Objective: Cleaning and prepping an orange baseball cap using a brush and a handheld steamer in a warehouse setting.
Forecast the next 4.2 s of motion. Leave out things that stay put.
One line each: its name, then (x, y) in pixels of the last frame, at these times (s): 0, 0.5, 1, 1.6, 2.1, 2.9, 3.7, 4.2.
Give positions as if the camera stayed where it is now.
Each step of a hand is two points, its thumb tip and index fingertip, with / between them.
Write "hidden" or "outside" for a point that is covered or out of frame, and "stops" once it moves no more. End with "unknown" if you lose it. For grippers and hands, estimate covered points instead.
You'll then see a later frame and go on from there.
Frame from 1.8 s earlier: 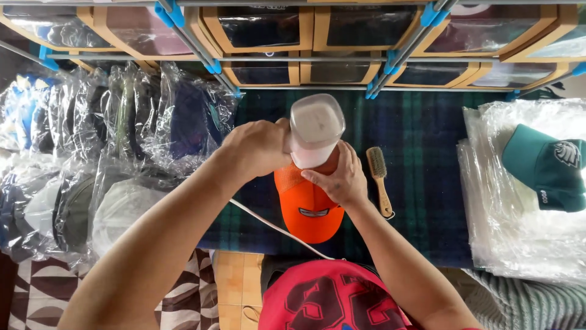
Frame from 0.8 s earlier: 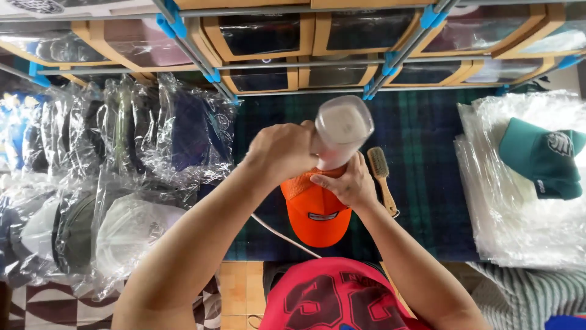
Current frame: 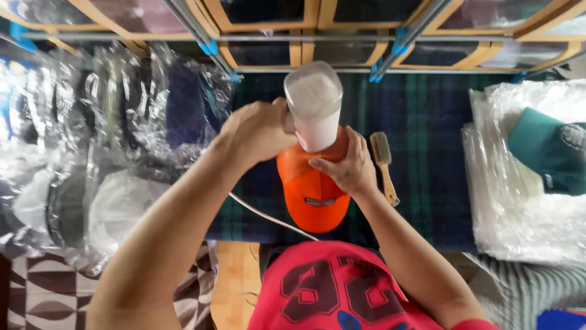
white handheld steamer: (313, 110) (326, 115) (353, 111) (352, 112) (352, 109) (346, 112) (264, 111) (351, 107)
left hand: (304, 131)/(286, 116) (309, 142)/(297, 123) (324, 139)/(318, 114) (325, 140)/(315, 118) (325, 137)/(316, 115) (319, 138)/(311, 119) (261, 141)/(252, 135) (331, 139)/(319, 120)
right hand: (311, 165)/(349, 129) (312, 165)/(348, 130) (310, 165)/(347, 129) (310, 169)/(347, 134) (309, 167)/(346, 132) (309, 164)/(348, 128) (314, 162)/(349, 128) (353, 141)/(349, 126)

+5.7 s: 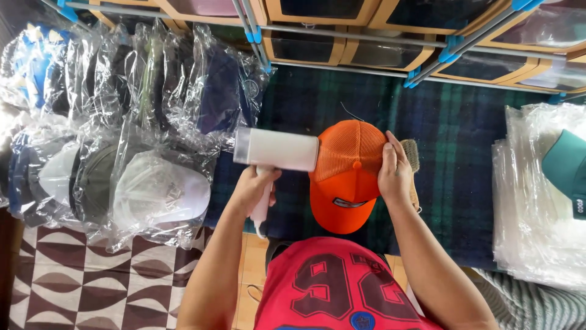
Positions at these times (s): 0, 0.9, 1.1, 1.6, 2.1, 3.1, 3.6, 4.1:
white handheld steamer: (274, 154) (371, 117) (324, 139) (273, 173) (361, 94) (389, 98) (526, 121) (506, 155)
left hand: (279, 171)/(273, 176) (351, 144)/(334, 131) (320, 165)/(297, 155) (282, 190)/(278, 199) (344, 125)/(333, 110) (364, 129)/(350, 115) (445, 194)/(458, 148) (342, 144)/(334, 128)
right hand: (391, 148)/(387, 131) (378, 137)/(374, 129) (381, 135)/(375, 128) (384, 134)/(380, 125) (384, 141)/(381, 132) (390, 146)/(387, 137) (471, 150)/(463, 138) (495, 200)/(503, 172)

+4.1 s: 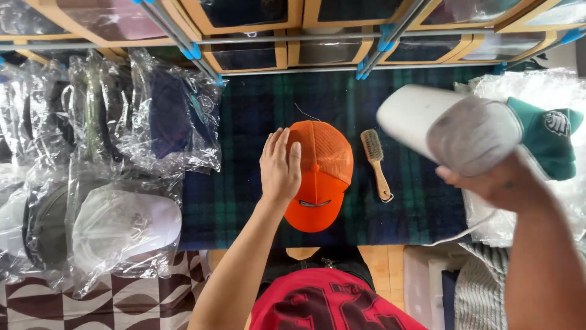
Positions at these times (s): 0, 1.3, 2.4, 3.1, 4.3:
white handheld steamer: (451, 133) (379, 114) (395, 181) (364, 147) (397, 176)
left hand: (295, 147)/(288, 131) (301, 143)/(296, 125) (297, 135)/(293, 121) (298, 134)/(295, 120) (292, 133)/(293, 122)
right hand: (449, 177)/(451, 150) (388, 121)/(389, 134) (392, 193)/(387, 204) (357, 174)/(378, 167) (396, 189)/(391, 196)

